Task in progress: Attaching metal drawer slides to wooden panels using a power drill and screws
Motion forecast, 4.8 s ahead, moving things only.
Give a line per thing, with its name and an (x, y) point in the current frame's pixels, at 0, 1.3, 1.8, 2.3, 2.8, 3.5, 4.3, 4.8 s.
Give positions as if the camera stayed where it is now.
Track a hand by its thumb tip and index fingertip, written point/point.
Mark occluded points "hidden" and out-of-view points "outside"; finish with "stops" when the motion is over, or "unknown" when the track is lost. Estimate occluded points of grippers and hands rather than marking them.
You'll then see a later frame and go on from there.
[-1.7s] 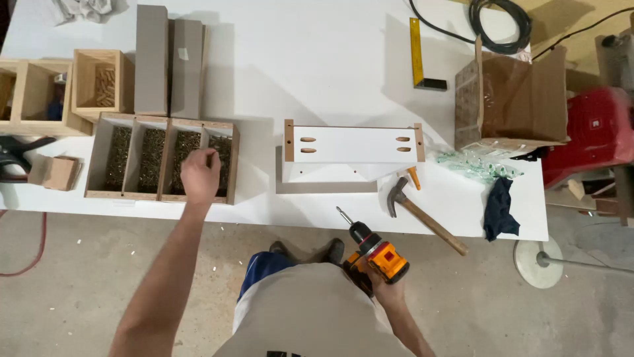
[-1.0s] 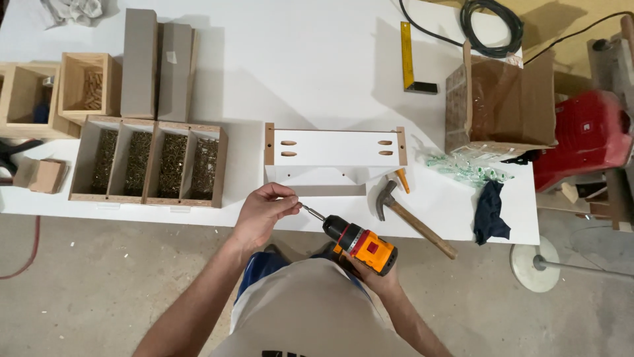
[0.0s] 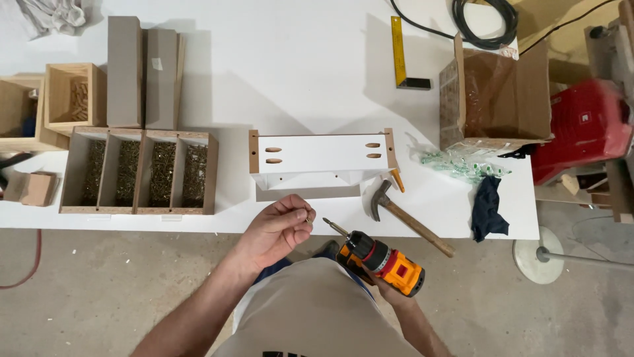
orange and black cordless drill: (388, 266) (381, 266) (380, 261) (369, 252) (366, 260) (366, 268) (365, 265) (381, 274)
left hand: (304, 215)/(306, 209) (198, 150)/(199, 155) (183, 146)/(187, 146) (151, 172)/(151, 178) (196, 182)/(194, 182) (196, 164)/(202, 168) (177, 148)/(178, 153) (268, 210)/(275, 213)
right hand: (374, 269)/(378, 267) (366, 271)/(372, 269) (366, 269)/(373, 262) (356, 264)/(365, 250) (353, 271)/(356, 263) (351, 278)/(358, 275) (349, 273)/(355, 267) (360, 293)/(371, 299)

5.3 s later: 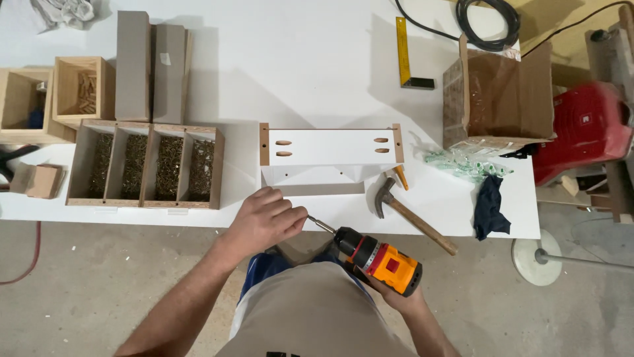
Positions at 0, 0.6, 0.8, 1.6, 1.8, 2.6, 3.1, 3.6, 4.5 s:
orange and black cordless drill: (383, 263) (369, 198) (367, 192) (358, 185) (358, 184) (369, 206) (373, 209) (373, 209) (373, 228)
small metal screw: (307, 216) (337, 181) hidden hidden hidden hidden hidden hidden hidden
left hand: (304, 213)/(299, 216) (332, 189)/(336, 184) (333, 184)/(340, 178) (333, 184)/(339, 175) (333, 183)/(339, 176) (330, 184)/(331, 180) (331, 181)/(330, 178) (330, 179)/(325, 179) (309, 188)/(311, 185)
right hand: (374, 280)/(388, 294) (362, 211)/(376, 221) (360, 205)/(372, 213) (342, 193)/(358, 199) (346, 191)/(358, 200) (353, 186)/(357, 205) (356, 188)/(361, 205) (353, 188)/(360, 206) (357, 242)/(374, 234)

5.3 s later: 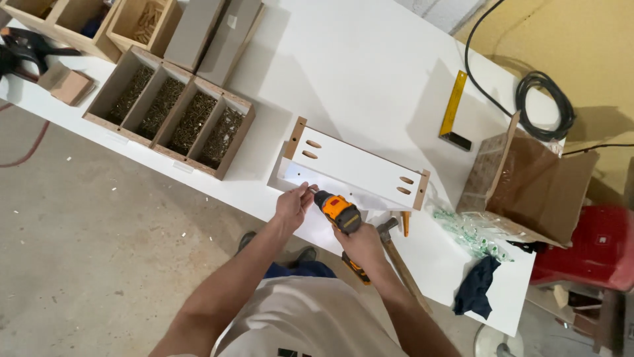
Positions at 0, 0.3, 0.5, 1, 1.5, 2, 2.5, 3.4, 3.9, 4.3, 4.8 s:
orange and black cordless drill: (342, 215) (330, 195) (322, 189) (324, 189) (327, 191) (319, 185) (317, 186) (363, 261) (477, 281) (482, 269) (475, 266)
small metal screw: (312, 189) (304, 177) (298, 178) hidden hidden hidden hidden hidden hidden hidden hidden
left hand: (306, 185)/(309, 185) (301, 184)/(305, 179) (299, 184)/(298, 182) (316, 201)/(321, 193) (319, 204)/(322, 190) (319, 206)/(322, 190) (318, 207)/(323, 189) (310, 202)/(308, 177) (302, 190)/(302, 182) (296, 224)/(281, 235) (275, 210)/(269, 224)
right hand: (331, 228)/(344, 237) (326, 209)/(338, 215) (320, 201)/(333, 207) (315, 186)/(329, 201) (319, 182)/(336, 198) (315, 178)/(331, 189) (309, 168)/(325, 178) (353, 273)/(364, 269) (457, 269)/(469, 267) (461, 257)/(465, 255) (402, 258)/(391, 257)

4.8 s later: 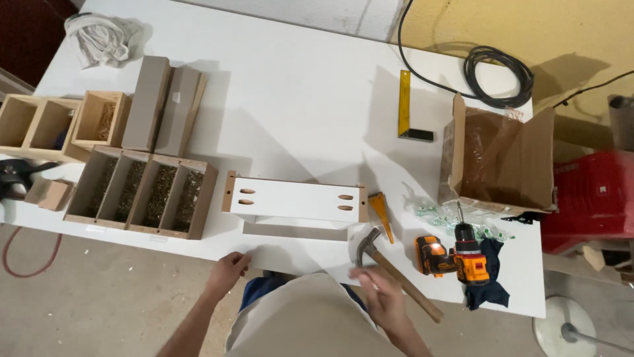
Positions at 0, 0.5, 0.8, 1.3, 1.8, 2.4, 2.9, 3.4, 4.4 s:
white wooden drawer: (295, 204) (292, 204) (285, 199) (285, 188) (287, 201) (279, 212) (275, 199) stops
left hand: (249, 257)/(246, 272) (242, 247)/(245, 250) (227, 226)/(236, 223) (142, 198)/(189, 140) (180, 213)/(205, 160) (203, 204)/(194, 164) (341, 257)/(346, 253) (400, 274)/(399, 275) (392, 272)/(391, 274)
right hand: (363, 276)/(354, 277) (300, 208)/(284, 175) (319, 202)/(317, 163) (332, 205)/(348, 194) (314, 214)/(328, 203) (322, 229)/(340, 218) (476, 275)/(462, 280) (558, 236)/(549, 244) (454, 163)/(456, 167)

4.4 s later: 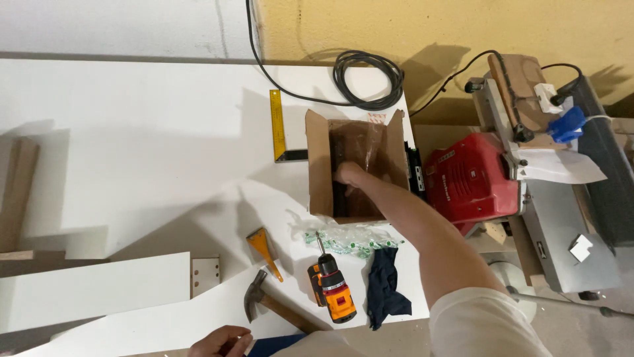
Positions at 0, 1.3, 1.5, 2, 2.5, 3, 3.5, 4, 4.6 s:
black metal drawer slide: hidden (169, 342) (165, 340) (167, 346) (187, 345) (201, 310) outside (305, 354) (418, 323)
black metal drawer slide: hidden (173, 343) (170, 341) (170, 347) (193, 347) (207, 312) outside outside (424, 326)
clear plastic sleeve with orange print: hidden (159, 349) (155, 347) (157, 351) (185, 349) (199, 324) outside outside (356, 112)
left hand: (250, 337)/(252, 337) (187, 349)/(190, 338) (184, 346)/(188, 335) (200, 351)/(196, 331) (201, 354)/(200, 337) (201, 322)/(196, 322) outside outside (352, 135)/(347, 139)
right hand: (337, 178)/(343, 180) (179, 347)/(173, 345) (165, 354)/(165, 344) (160, 347)/(157, 344) (202, 319)/(202, 324) (211, 329)/(215, 321) (230, 354)/(220, 352) outside/(344, 356) (395, 352)/(396, 352)

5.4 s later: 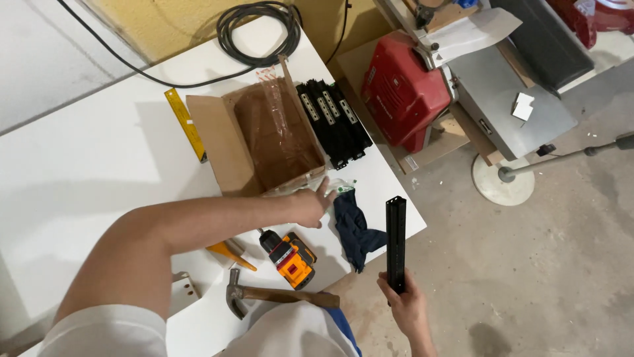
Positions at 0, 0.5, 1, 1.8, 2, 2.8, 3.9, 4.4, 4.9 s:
black metal drawer slide: (392, 248) (392, 256) (394, 245) (399, 255) (404, 258) (400, 256) (128, 275) (97, 315) (159, 314)
black metal drawer slide: (400, 248) (399, 256) (401, 246) (406, 256) (411, 259) (407, 258) (244, 262) (257, 249) (211, 302)
clear plastic sleeve with green print: (335, 188) (334, 201) (268, 151) (277, 153) stops
clear plastic sleeve with green print: (288, 217) (288, 217) (288, 217) (303, 227) (296, 225) (292, 138) (237, 168) stops
left hand: (317, 226)/(339, 195) (325, 213)/(320, 213) (283, 124)/(275, 117) (295, 233)/(291, 228) (298, 231)/(291, 223) (276, 141)/(279, 128) (127, 280)/(148, 254) (92, 313)/(124, 328) (151, 335)/(160, 346)
right hand: (382, 280)/(383, 276) (380, 288)/(382, 282) (381, 279)/(382, 273) (381, 285)/(385, 275) (384, 286)/(390, 276) (381, 287)/(387, 277) (243, 308)/(255, 302) (261, 282)/(281, 273) (217, 309)/(229, 311)

